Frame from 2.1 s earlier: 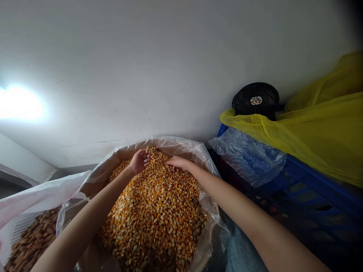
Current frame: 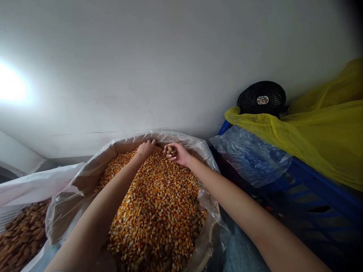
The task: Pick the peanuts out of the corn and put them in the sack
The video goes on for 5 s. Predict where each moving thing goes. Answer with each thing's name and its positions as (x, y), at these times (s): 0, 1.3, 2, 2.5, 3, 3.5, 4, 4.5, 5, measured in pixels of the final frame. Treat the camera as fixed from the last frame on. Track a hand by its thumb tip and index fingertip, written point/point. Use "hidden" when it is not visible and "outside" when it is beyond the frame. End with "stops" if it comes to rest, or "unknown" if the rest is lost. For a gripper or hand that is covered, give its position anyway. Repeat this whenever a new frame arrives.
handful of peanuts: (170, 151) (169, 156) (169, 156) (176, 155) (174, 159) hidden hidden hidden hidden
left hand: (155, 147)/(155, 144) (153, 146)/(152, 145) (123, 140)/(121, 141) (143, 152)/(139, 154) (127, 163)/(121, 167) (135, 168)/(128, 172) (137, 166)/(130, 170) (119, 161)/(116, 168) unknown
right hand: (169, 145)/(167, 148) (164, 150)/(162, 153) (165, 149)/(163, 151) (169, 150)/(169, 149) (167, 154)/(167, 155) (165, 155)/(166, 157) (165, 157)/(165, 159) (164, 156)/(164, 158) (164, 159)/(166, 160)

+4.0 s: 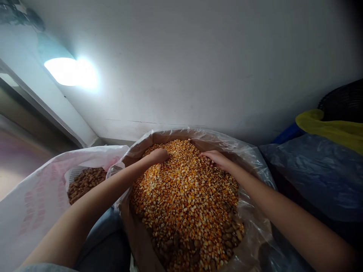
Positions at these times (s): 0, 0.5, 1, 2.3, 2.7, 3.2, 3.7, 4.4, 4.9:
left hand: (172, 158)/(166, 160) (159, 150)/(155, 155) unknown

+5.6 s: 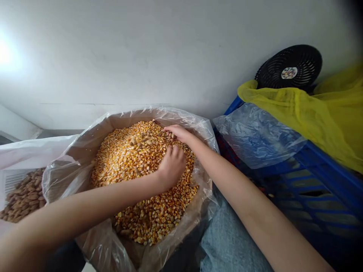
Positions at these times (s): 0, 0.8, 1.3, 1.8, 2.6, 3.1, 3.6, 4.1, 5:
handful of peanuts: (171, 135) (171, 135) (170, 136) (152, 148) (164, 137) (166, 142) (167, 148) (169, 133) (150, 141)
handful of peanuts: hidden hidden hidden (130, 135) hidden hidden (128, 122) hidden hidden
left hand: (180, 164)/(182, 154) (152, 154)/(158, 148) (131, 137)/(132, 134) (136, 135)/(137, 135) (141, 118)/(141, 124) (138, 131)/(140, 130) (131, 116)/(134, 120) (147, 131)/(145, 127) outside
right hand: (164, 130)/(162, 131) (163, 129)/(163, 131) (163, 131)/(165, 135) (147, 153)/(151, 152) (158, 133)/(159, 137) (166, 163)/(166, 161) (156, 146)/(157, 151) (165, 123)/(162, 127) (142, 132)/(142, 135)

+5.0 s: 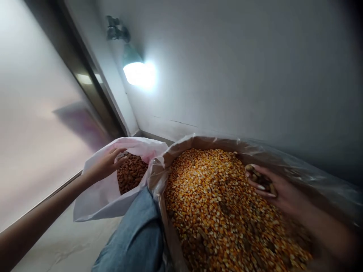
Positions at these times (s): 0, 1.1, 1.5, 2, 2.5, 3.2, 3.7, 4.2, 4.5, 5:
handful of peanuts: hidden hidden (255, 202) (259, 200) hidden hidden hidden (236, 145) (249, 160) (258, 160)
handful of peanuts: hidden hidden hidden hidden (185, 153) hidden hidden hidden (188, 150) (204, 147)
left hand: (128, 159)/(129, 151) (178, 168)/(178, 170) (192, 163)/(198, 158) (195, 160)/(196, 158) (187, 152)/(188, 152) (184, 164)/(185, 166) (177, 174)/(179, 176) (185, 167)/(181, 169) (192, 144)/(192, 149) (235, 155)/(236, 154)
right hand: (248, 165)/(247, 168) (237, 204)/(231, 200) (252, 193)/(247, 192) (248, 184)/(243, 189) (197, 153)/(198, 153) (203, 149)/(207, 151) (196, 153)/(198, 156) (232, 137)/(230, 141) (242, 152)/(238, 152) (236, 162)/(237, 163)

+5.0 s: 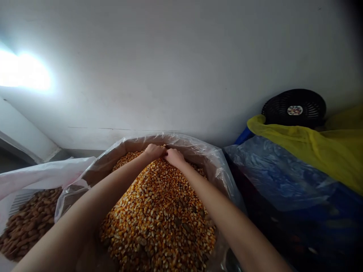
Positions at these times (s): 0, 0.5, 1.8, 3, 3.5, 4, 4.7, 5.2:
handful of peanuts: (174, 151) (179, 148) (189, 152) (193, 168) hidden hidden hidden hidden
handful of peanuts: (130, 153) (145, 145) hidden (167, 159) hidden hidden hidden hidden
left hand: (162, 151)/(163, 150) (148, 139)/(153, 145) (159, 151)/(161, 151) (174, 152)/(172, 158) (184, 184)/(181, 184) (180, 184)/(182, 185) (22, 207)/(29, 190) outside
right hand: (163, 157)/(165, 157) (179, 137)/(177, 145) (186, 143)/(183, 148) (181, 166)/(182, 166) (192, 188)/(193, 190) (186, 190)/(185, 190) (161, 170)/(165, 170) outside/(12, 182)

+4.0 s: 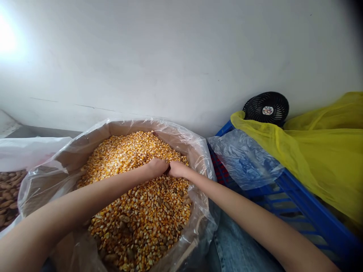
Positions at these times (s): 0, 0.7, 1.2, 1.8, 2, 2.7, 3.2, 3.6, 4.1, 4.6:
handful of peanuts: hidden hidden hidden hidden hidden hidden (163, 180) (171, 182) (167, 184) (166, 181)
left hand: (165, 168)/(166, 170) outside outside outside (142, 245)/(138, 253) (141, 176)/(148, 170) (149, 184)/(150, 180) (145, 172)/(146, 169) (135, 161)/(136, 160) (125, 184)/(132, 175)
right hand: (170, 175)/(169, 174) (148, 155)/(152, 155) outside (163, 242)/(151, 242) (160, 209)/(151, 213) (169, 182)/(171, 182) (168, 179)/(166, 176) (169, 185)/(172, 186) (169, 191)/(169, 192) (161, 178)/(161, 182)

